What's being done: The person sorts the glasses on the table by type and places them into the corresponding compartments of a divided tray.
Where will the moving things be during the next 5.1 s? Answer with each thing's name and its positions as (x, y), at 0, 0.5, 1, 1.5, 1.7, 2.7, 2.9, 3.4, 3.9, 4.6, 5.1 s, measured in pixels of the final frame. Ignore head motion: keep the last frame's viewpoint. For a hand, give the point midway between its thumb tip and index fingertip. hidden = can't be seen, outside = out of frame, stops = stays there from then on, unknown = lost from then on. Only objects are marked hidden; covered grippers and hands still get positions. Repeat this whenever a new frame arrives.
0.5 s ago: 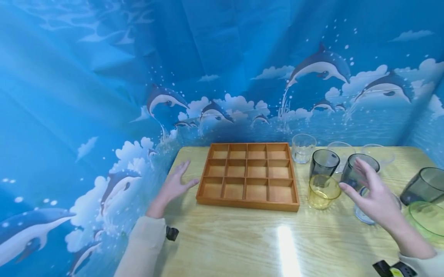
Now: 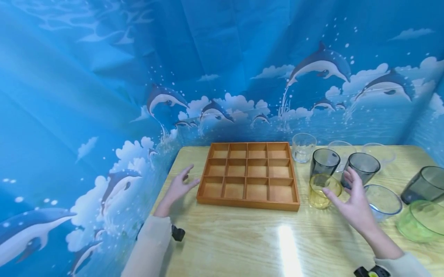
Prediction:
yellow glass: (323, 191) (323, 191) (324, 190) (323, 190) (323, 190) (304, 176) (296, 172) (274, 165) (255, 155) (242, 147) (238, 144)
left hand: (195, 172) (199, 176) (199, 179) stops
right hand: (338, 177) (333, 184) (331, 186) (328, 188) (328, 187) (309, 174) (301, 170) (277, 161) (256, 148) (243, 142) (238, 140)

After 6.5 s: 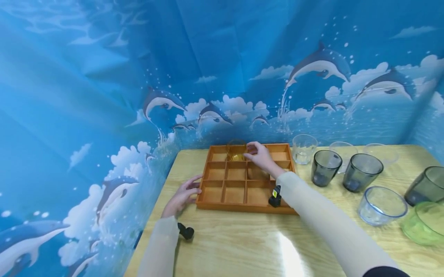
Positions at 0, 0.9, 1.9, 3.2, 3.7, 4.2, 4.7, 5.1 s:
right hand: (245, 150) (256, 166) (290, 185) (394, 190) (389, 197) (381, 196) (379, 198) (374, 199)

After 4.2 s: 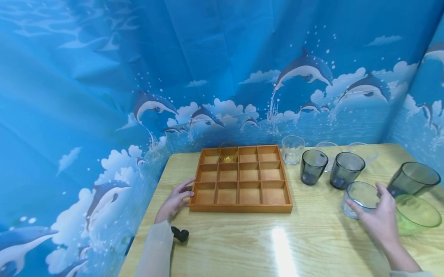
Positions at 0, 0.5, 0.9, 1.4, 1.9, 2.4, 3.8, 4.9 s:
blue glass: (361, 200) (357, 199) (356, 199) (345, 201) (330, 195) (313, 190) (263, 168) (251, 147)
right hand: (364, 191) (362, 193) (358, 194) (348, 195) (332, 193) (313, 188) (263, 166) (252, 142)

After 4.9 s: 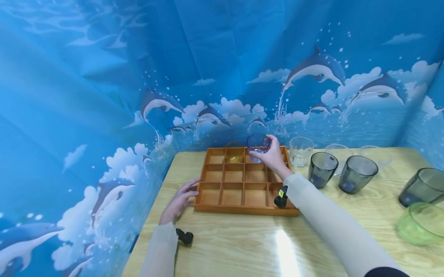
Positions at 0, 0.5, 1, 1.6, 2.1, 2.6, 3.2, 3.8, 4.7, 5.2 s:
right hand: (259, 143) (255, 144) (257, 148) (263, 148) (267, 156) (273, 168) (301, 182) (341, 189) unknown

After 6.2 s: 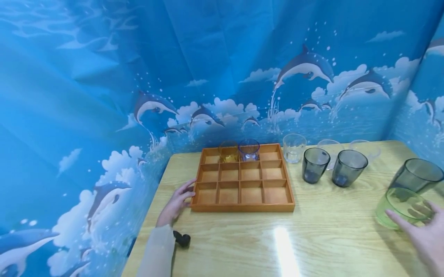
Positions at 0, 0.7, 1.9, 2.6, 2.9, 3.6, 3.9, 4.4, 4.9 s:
green glass: (402, 209) (363, 196) (299, 177) (277, 158) (273, 150) (271, 145) (270, 144) (270, 148) (270, 149)
right hand: (408, 206) (367, 191) (300, 175) (278, 154) (274, 146) (271, 141) (270, 141) (273, 146) (275, 149)

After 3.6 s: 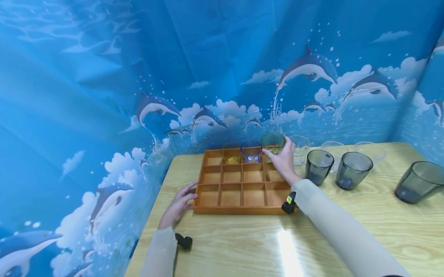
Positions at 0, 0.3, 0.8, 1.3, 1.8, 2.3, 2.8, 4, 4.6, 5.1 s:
right hand: (274, 143) (273, 142) (276, 148) (277, 150) (277, 157) (286, 167) (303, 175) (322, 166) (320, 164) (317, 165)

